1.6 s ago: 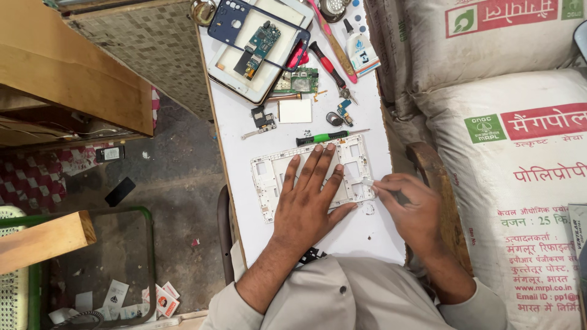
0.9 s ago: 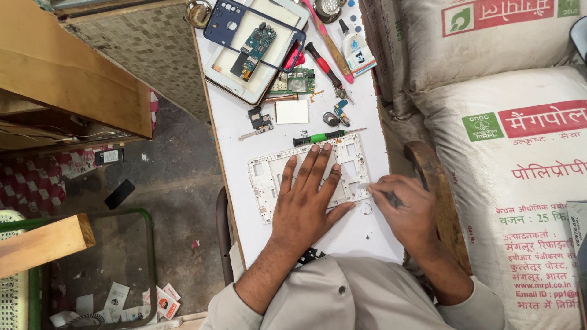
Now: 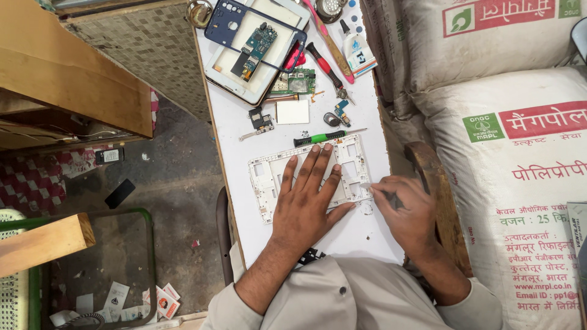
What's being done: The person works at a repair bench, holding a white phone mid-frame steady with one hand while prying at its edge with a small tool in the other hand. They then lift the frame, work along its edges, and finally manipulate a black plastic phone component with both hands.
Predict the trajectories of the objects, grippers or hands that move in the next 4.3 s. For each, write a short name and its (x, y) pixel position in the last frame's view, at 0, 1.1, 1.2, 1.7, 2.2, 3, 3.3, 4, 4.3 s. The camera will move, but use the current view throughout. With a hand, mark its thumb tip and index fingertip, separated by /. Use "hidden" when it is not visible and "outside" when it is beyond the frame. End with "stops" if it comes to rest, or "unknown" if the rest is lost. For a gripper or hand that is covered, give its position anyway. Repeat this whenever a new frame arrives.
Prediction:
left hand: (353, 206)/(337, 168) (353, 206)/(336, 168) (353, 206)/(337, 169) (352, 207)/(338, 167) (348, 202)/(347, 178) (353, 186)/(351, 179) (352, 186)/(350, 180) stops

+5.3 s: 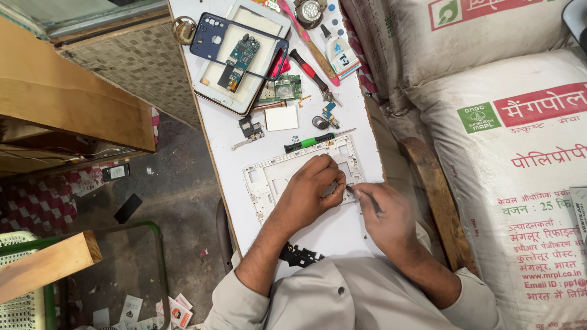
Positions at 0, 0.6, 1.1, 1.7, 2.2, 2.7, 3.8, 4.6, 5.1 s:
left hand: (342, 189)/(340, 180) (340, 189)/(339, 180) (340, 189)/(339, 182) (340, 190)/(337, 183) (341, 190)/(338, 182) (342, 189)/(337, 182) (341, 185)/(338, 180) (333, 171)/(331, 173) (333, 172)/(330, 174)
right hand: (359, 193)/(357, 187) (360, 191)/(358, 184) (365, 183)/(359, 178) (370, 185)/(359, 177) (371, 184)/(359, 177) (372, 186)/(359, 179) stops

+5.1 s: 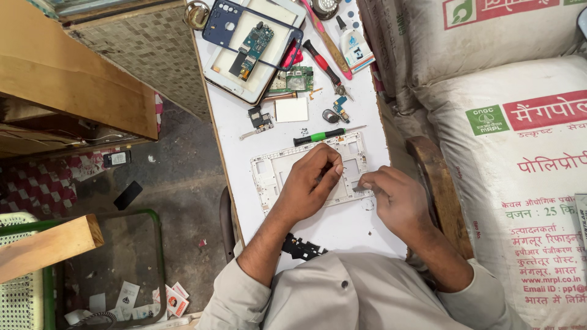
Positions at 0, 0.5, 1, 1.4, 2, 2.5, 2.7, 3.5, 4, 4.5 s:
small metal pry tool: (359, 189) (359, 193) (360, 191) (359, 191) (360, 189) (360, 192) (359, 190) (359, 191) (359, 190) (384, 176)
right hand: (377, 185)/(364, 179) (366, 195)/(360, 188) (369, 188)/(361, 184) (372, 191)/(362, 186) (376, 190)/(361, 184) (371, 190)/(362, 187) (375, 188)/(362, 184) (372, 190)/(362, 186) (373, 188)/(362, 183) (393, 174)/(386, 170)

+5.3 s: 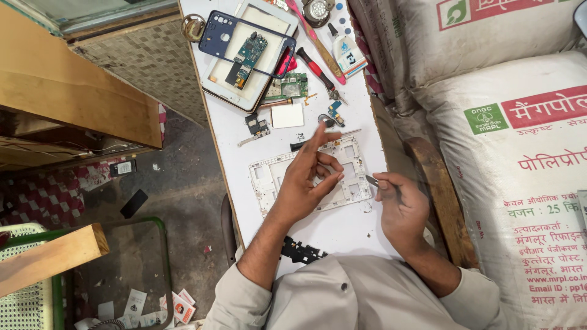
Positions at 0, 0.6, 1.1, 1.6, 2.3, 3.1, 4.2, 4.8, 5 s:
small metal pry tool: (374, 182) (370, 181) (372, 162) (355, 147) (359, 146) (351, 156) (350, 154) (346, 157) (346, 159)
left hand: (340, 177)/(323, 122) (343, 172)/(336, 176) (312, 174)/(306, 157) (333, 184)/(324, 164) (337, 189)/(323, 160) (336, 189)/(323, 159) (338, 188)/(326, 161) stops
right hand: (380, 184)/(376, 177) (376, 182)/(375, 171) (375, 170)/(376, 156) (362, 152)/(360, 142) (365, 154)/(363, 145) (355, 163)/(356, 155) (349, 164)/(351, 161) (347, 163)/(349, 156) (348, 165)/(349, 161)

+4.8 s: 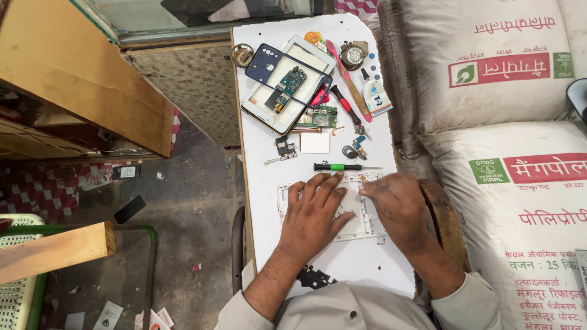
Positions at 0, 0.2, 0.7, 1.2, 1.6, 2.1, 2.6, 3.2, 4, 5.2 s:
right hand: (362, 193)/(365, 187) (362, 195)/(365, 191) (368, 194)/(365, 187) (370, 194)/(366, 179) (375, 189)/(376, 178) (376, 195)/(372, 185) (374, 184)/(373, 180) (382, 190)/(372, 183) (381, 191)/(370, 182) (369, 192)/(367, 185)

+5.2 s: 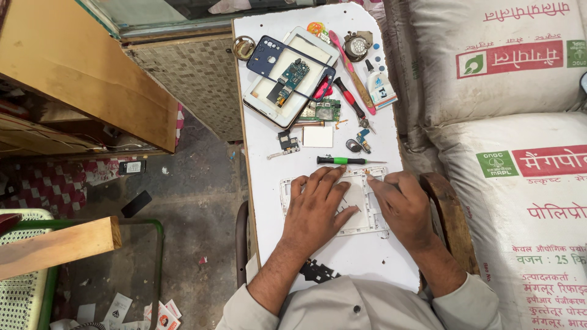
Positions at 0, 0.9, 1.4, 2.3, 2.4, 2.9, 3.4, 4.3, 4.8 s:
right hand: (373, 186)/(371, 179) (385, 186)/(376, 181) (377, 185)/(373, 181) (381, 183)/(375, 168) (383, 182)/(376, 169) (379, 186)/(375, 183) (378, 189)/(375, 182) stops

